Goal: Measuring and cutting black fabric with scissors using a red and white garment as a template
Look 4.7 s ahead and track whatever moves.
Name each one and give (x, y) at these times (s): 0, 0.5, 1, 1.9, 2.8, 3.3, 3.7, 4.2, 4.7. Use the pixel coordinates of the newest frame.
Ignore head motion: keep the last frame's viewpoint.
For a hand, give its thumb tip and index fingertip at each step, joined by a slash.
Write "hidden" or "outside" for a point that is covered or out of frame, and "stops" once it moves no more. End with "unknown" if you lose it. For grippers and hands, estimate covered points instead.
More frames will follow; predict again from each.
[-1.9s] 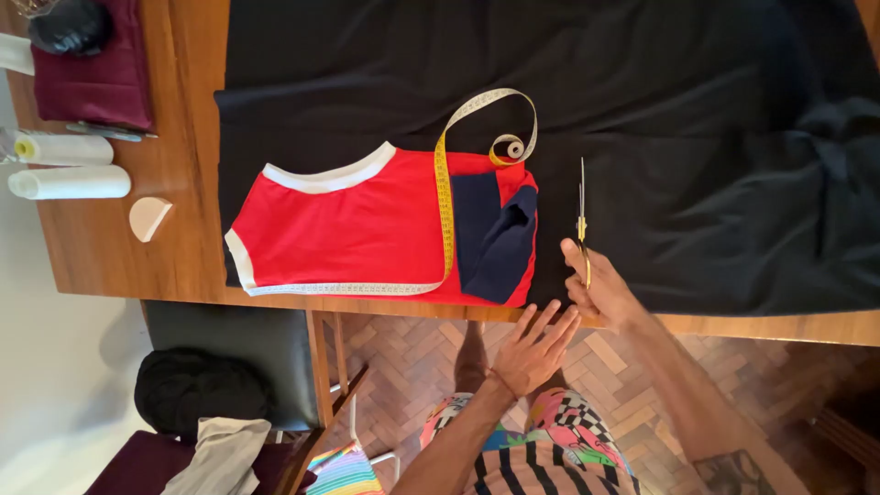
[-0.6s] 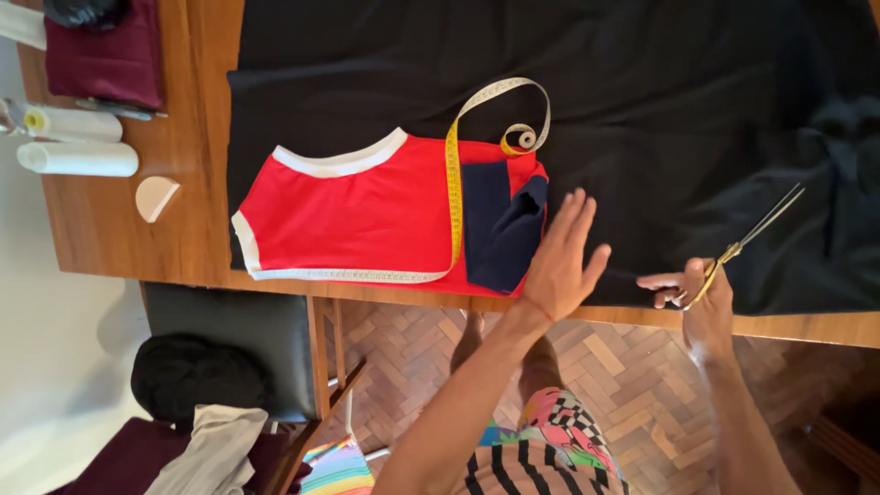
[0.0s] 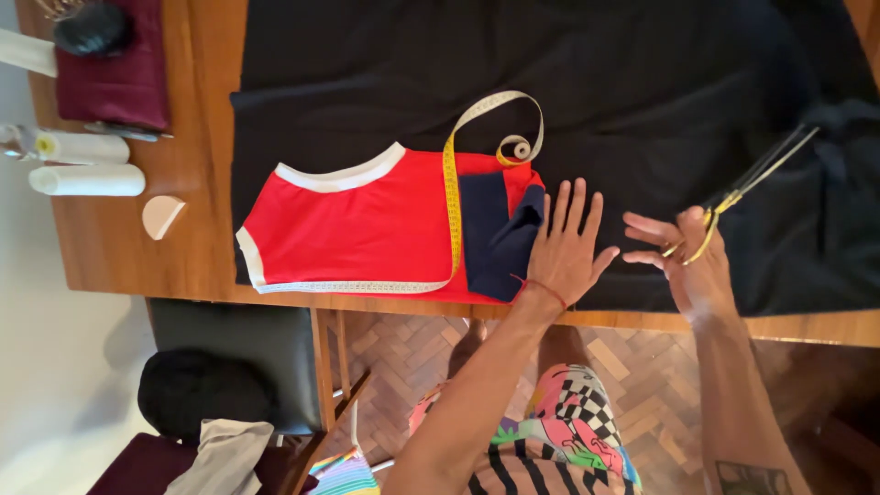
gold-handled scissors: (727, 202) (676, 58) (638, 28) (627, 42) stops
yellow and white measuring tape: (451, 187) (451, 187) (451, 187) (444, 188) (568, 150) (561, 127) (546, 138) (568, 140) (565, 146)
left hand: (615, 251)/(596, 194) (654, 314)/(633, 260) (687, 297)/(641, 260) (487, 314)/(444, 320) (550, 325)/(542, 316) (559, 320)/(551, 318) (568, 323)/(563, 324) (572, 311)/(555, 307) (587, 301)/(564, 299)
right hand: (695, 208)/(671, 227) (676, 108)/(679, 88) (662, 40)/(674, 28) (450, 291)/(443, 284) (576, 133)/(572, 119) (571, 93)/(571, 90) (576, 158)/(554, 160) (577, 149)/(565, 138) (567, 150)/(562, 144)

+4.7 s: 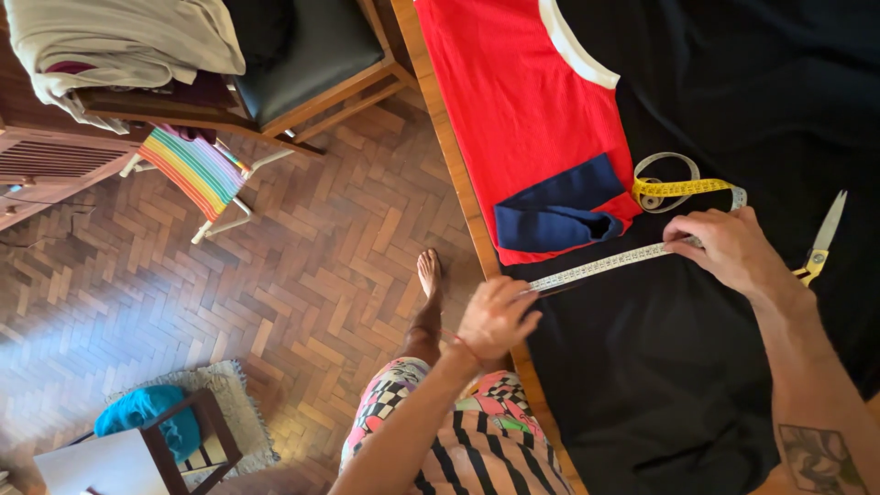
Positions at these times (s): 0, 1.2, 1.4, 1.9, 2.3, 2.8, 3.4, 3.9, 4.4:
gold-handled scissors: (817, 258) (817, 258) (817, 258) (817, 258) (827, 258) (827, 265) (808, 319) (670, 326) (668, 321)
yellow and white measuring tape: (671, 245) (675, 246) (687, 241) (713, 229) stops
left hand: (537, 316)/(534, 296) (624, 346)/(616, 279) (624, 345)/(617, 278) (623, 344)/(617, 278) (619, 343)/(618, 277) (613, 340)/(617, 277) (613, 343)/(620, 280) stops
right hand: (667, 249)/(672, 242) (671, 248)/(675, 242) (691, 250)/(695, 237) (776, 304)/(801, 306) (779, 302)/(812, 306) (797, 299)/(849, 294) (827, 354)/(762, 356) (672, 343)/(668, 378) (652, 347)/(659, 366)

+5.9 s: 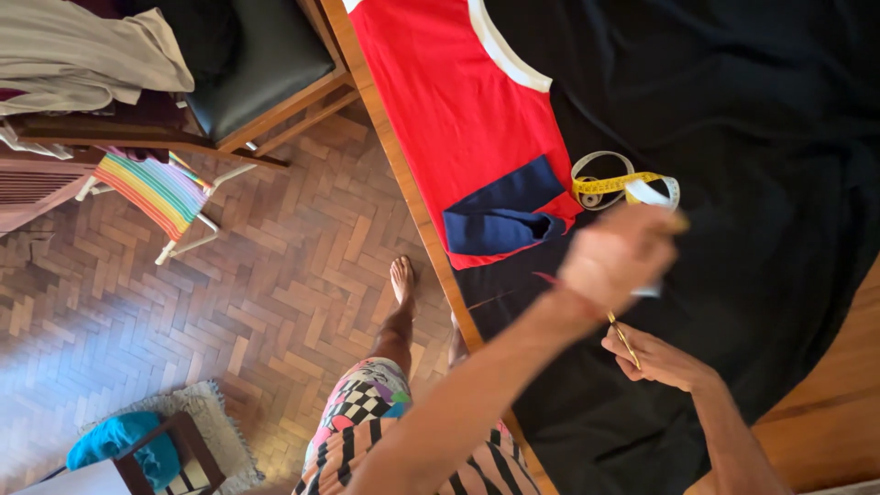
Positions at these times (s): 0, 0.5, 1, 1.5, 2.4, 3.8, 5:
gold-handled scissors: (613, 322) (606, 307) (604, 304) (606, 303) (607, 305) (600, 291) (594, 287)
left hand: (663, 240)/(670, 223) (611, 338)/(606, 334) (571, 318)/(572, 270) (583, 315)/(576, 265) (585, 315)/(574, 267) (584, 318)/(575, 270) (553, 234)/(549, 208)
right hand: (606, 342)/(620, 355) (606, 334)/(604, 343) (603, 329)/(608, 345) (608, 330)/(609, 344) (606, 333)/(613, 346) (592, 313)/(604, 329) (589, 309)/(607, 324)

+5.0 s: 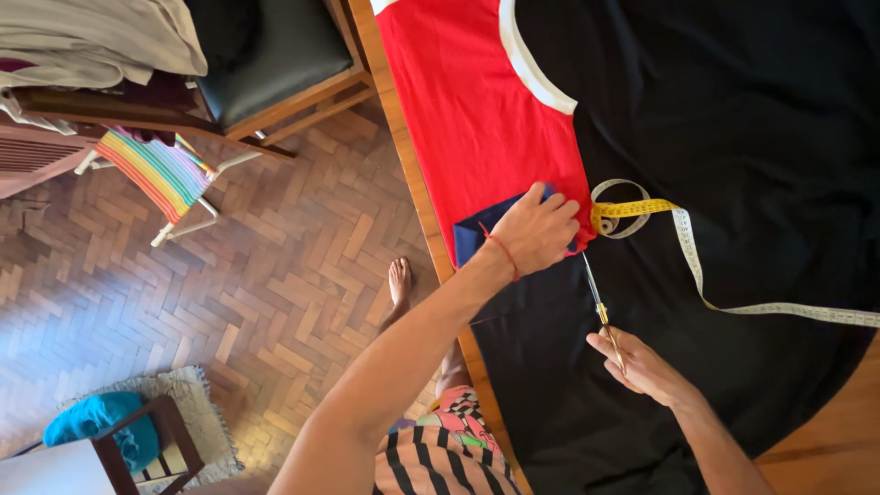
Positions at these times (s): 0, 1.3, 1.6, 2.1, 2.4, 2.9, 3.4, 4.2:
gold-handled scissors: (601, 313) (602, 312) (602, 311) (601, 307) (601, 307) (599, 298) (598, 295) (596, 280)
left hand: (565, 259)/(564, 232) (486, 244)/(475, 240) (514, 271)/(525, 257) (572, 350)/(581, 305) (577, 350)/(582, 305) (578, 349)/(583, 305) (590, 352)/(595, 305) (590, 349)/(593, 306)
right hand: (593, 335)/(610, 353) (593, 338)/(608, 355) (596, 335)/(610, 351) (598, 330)/(608, 353) (593, 330)/(599, 349) (594, 317)/(595, 342) (594, 314)/(588, 336) (595, 297)/(586, 316)

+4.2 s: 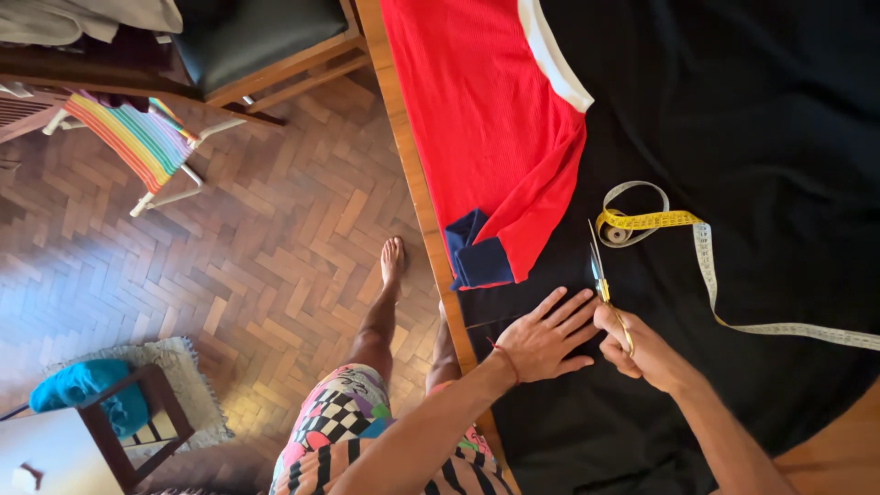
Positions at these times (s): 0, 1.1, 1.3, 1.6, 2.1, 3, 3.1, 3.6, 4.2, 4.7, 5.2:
gold-handled scissors: (604, 289) (597, 258) (599, 259) (598, 253) (596, 236) (597, 236) (597, 234) (596, 235) (598, 234) (596, 227) (595, 223)
left hand: (592, 362)/(599, 317) (591, 359)/(596, 319) (592, 361)/(599, 320) (592, 363)/(602, 320) (591, 360)/(604, 315) (592, 197)/(588, 143) (590, 185)/(587, 127) (590, 164)/(594, 122) (562, 134)/(559, 111) (548, 130)/(544, 110) (545, 132)/(542, 113)
right hand: (601, 308)/(590, 325) (592, 279)/(596, 302) (595, 278)/(600, 303) (593, 272)/(599, 297) (592, 254)/(603, 284) (585, 259)/(600, 283) (585, 257)/(603, 280) (586, 260)/(594, 282) (588, 258)/(606, 282) (588, 248)/(604, 274) (585, 246)/(600, 270)

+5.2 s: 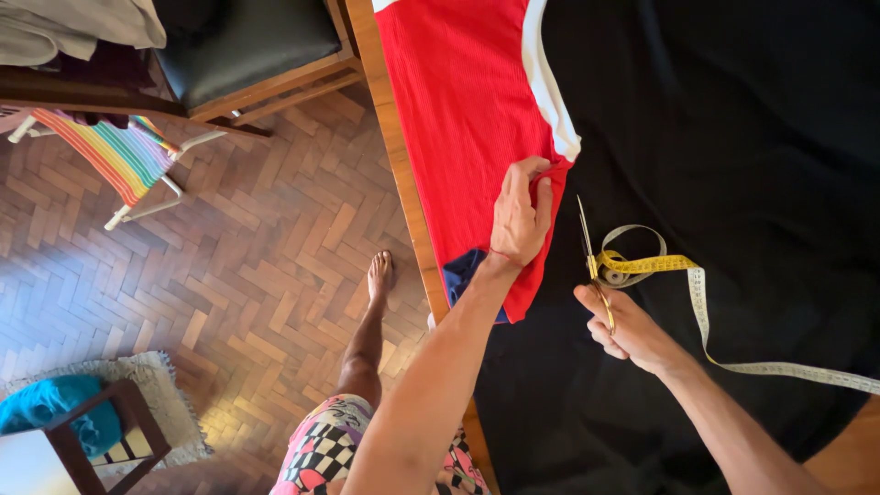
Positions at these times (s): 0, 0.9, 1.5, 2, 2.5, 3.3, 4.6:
gold-handled scissors: (593, 265) (592, 241) (591, 234) (587, 213) (585, 206) (584, 182) (580, 131)
right hand: (583, 290)/(597, 311) (586, 261)/(597, 291) (579, 253)/(594, 283) (584, 234)/(581, 265) (579, 228)/(581, 259) (578, 199)/(583, 234) (570, 144)/(572, 182)

